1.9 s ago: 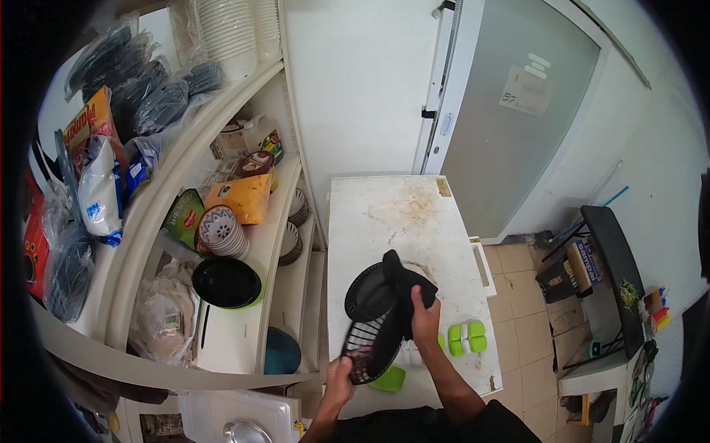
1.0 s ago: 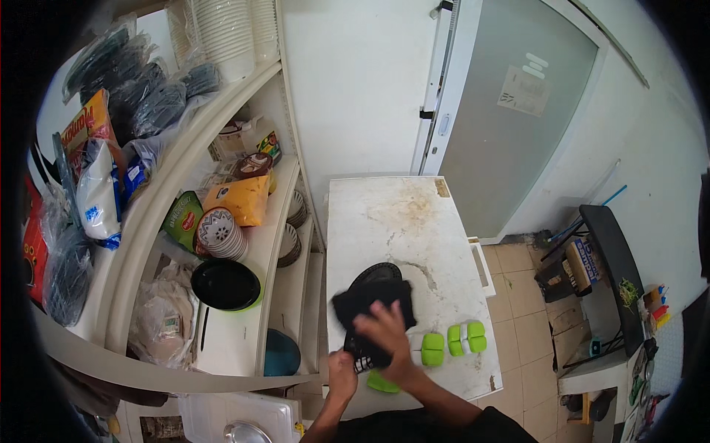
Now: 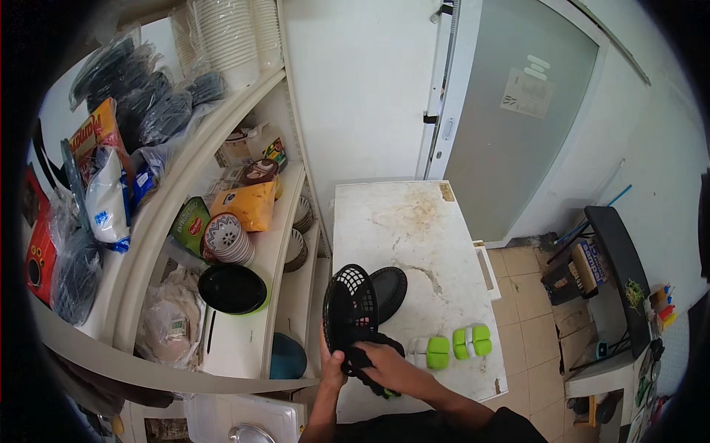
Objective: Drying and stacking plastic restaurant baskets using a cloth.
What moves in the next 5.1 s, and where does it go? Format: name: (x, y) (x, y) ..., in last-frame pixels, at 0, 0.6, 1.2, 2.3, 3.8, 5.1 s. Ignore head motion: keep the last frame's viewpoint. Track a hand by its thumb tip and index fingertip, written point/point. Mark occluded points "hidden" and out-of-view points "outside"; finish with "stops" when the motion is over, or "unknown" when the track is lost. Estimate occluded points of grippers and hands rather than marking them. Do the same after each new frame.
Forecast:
black cloth: (375, 357) (375, 313) (343, 369) (368, 364) (413, 350) (407, 299)
black oval plastic basket: (351, 316) (353, 331) (253, 309) (230, 288) stops
black oval plastic basket: (384, 293) (384, 293) (384, 293) (384, 293) (402, 313) (380, 339)
left hand: (342, 352)/(336, 320) (342, 364)/(332, 323) (237, 327)/(234, 308) (354, 305)/(330, 285) (393, 332)/(372, 316) (349, 340)/(357, 331)
right hand: (364, 363)/(354, 341) (367, 330)/(360, 305) (340, 352)/(333, 348) (373, 344)/(368, 341) (427, 334)/(421, 331) (395, 329)/(394, 304)

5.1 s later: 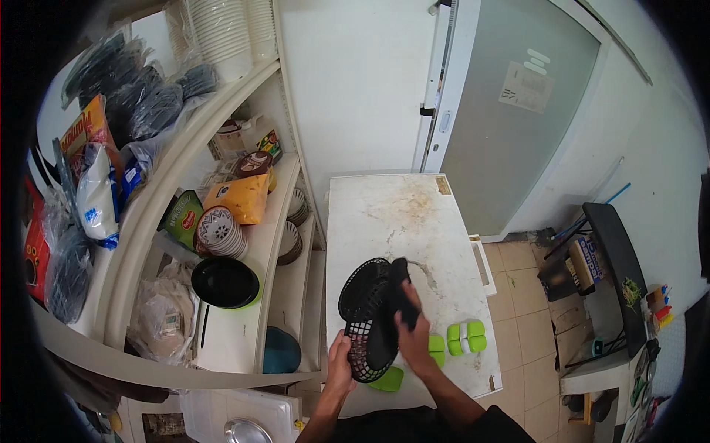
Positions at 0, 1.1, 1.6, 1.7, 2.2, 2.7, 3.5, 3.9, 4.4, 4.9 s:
black cloth: (402, 295) (391, 331) (359, 350) (362, 335) (404, 280) (383, 304) (335, 328) (347, 370) (334, 367) (331, 354)
black oval plastic basket: (374, 336) (340, 298) (341, 287) (352, 288) (368, 334) (362, 331) (305, 316) (223, 304) (227, 284) (223, 282)
left hand: (343, 336)/(351, 327) (302, 318)/(315, 310) (310, 307)/(319, 296) (320, 318)/(328, 306) (339, 341)/(352, 342) (375, 355)/(361, 319) (325, 350)/(294, 307) (224, 327)/(228, 320) (224, 301)/(211, 301) (230, 304)/(207, 305)
right hand: (389, 325)/(388, 300) (397, 323)/(395, 324) (339, 380)/(329, 359) (346, 351)/(340, 327) (399, 299)/(403, 272) (381, 327)/(379, 315) (333, 340)/(331, 317) (338, 369)/(337, 362) (324, 363)/(325, 359) (325, 346)/(326, 344)

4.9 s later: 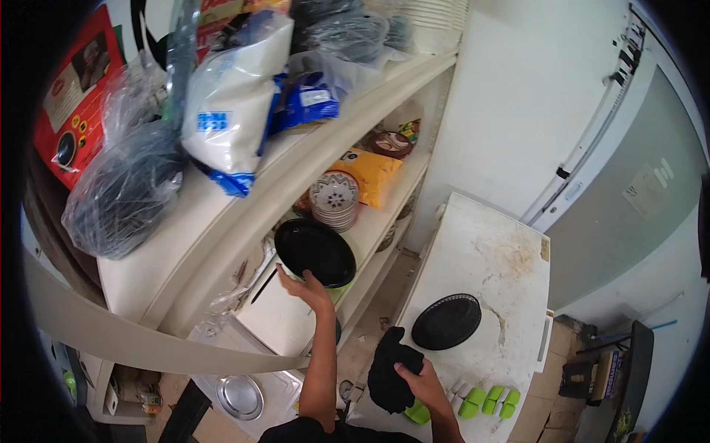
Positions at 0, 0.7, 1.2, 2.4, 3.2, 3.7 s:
black cloth: (394, 372) (440, 385) (467, 377) (472, 358) (468, 357) (452, 354)
black oval plastic basket: (446, 321) (452, 320) (457, 326) (460, 346) (450, 365) (444, 336)
left hand: (304, 274)/(278, 264) (440, 339)/(432, 297) (441, 339)/(432, 308) (438, 368)/(448, 355) (427, 375)/(432, 367) (407, 354)/(421, 344)
right hand: (394, 364)/(391, 360) (451, 378)/(450, 370) (482, 375)/(482, 368) (470, 372)/(474, 363) (435, 386)/(447, 363) (451, 365)/(441, 360)

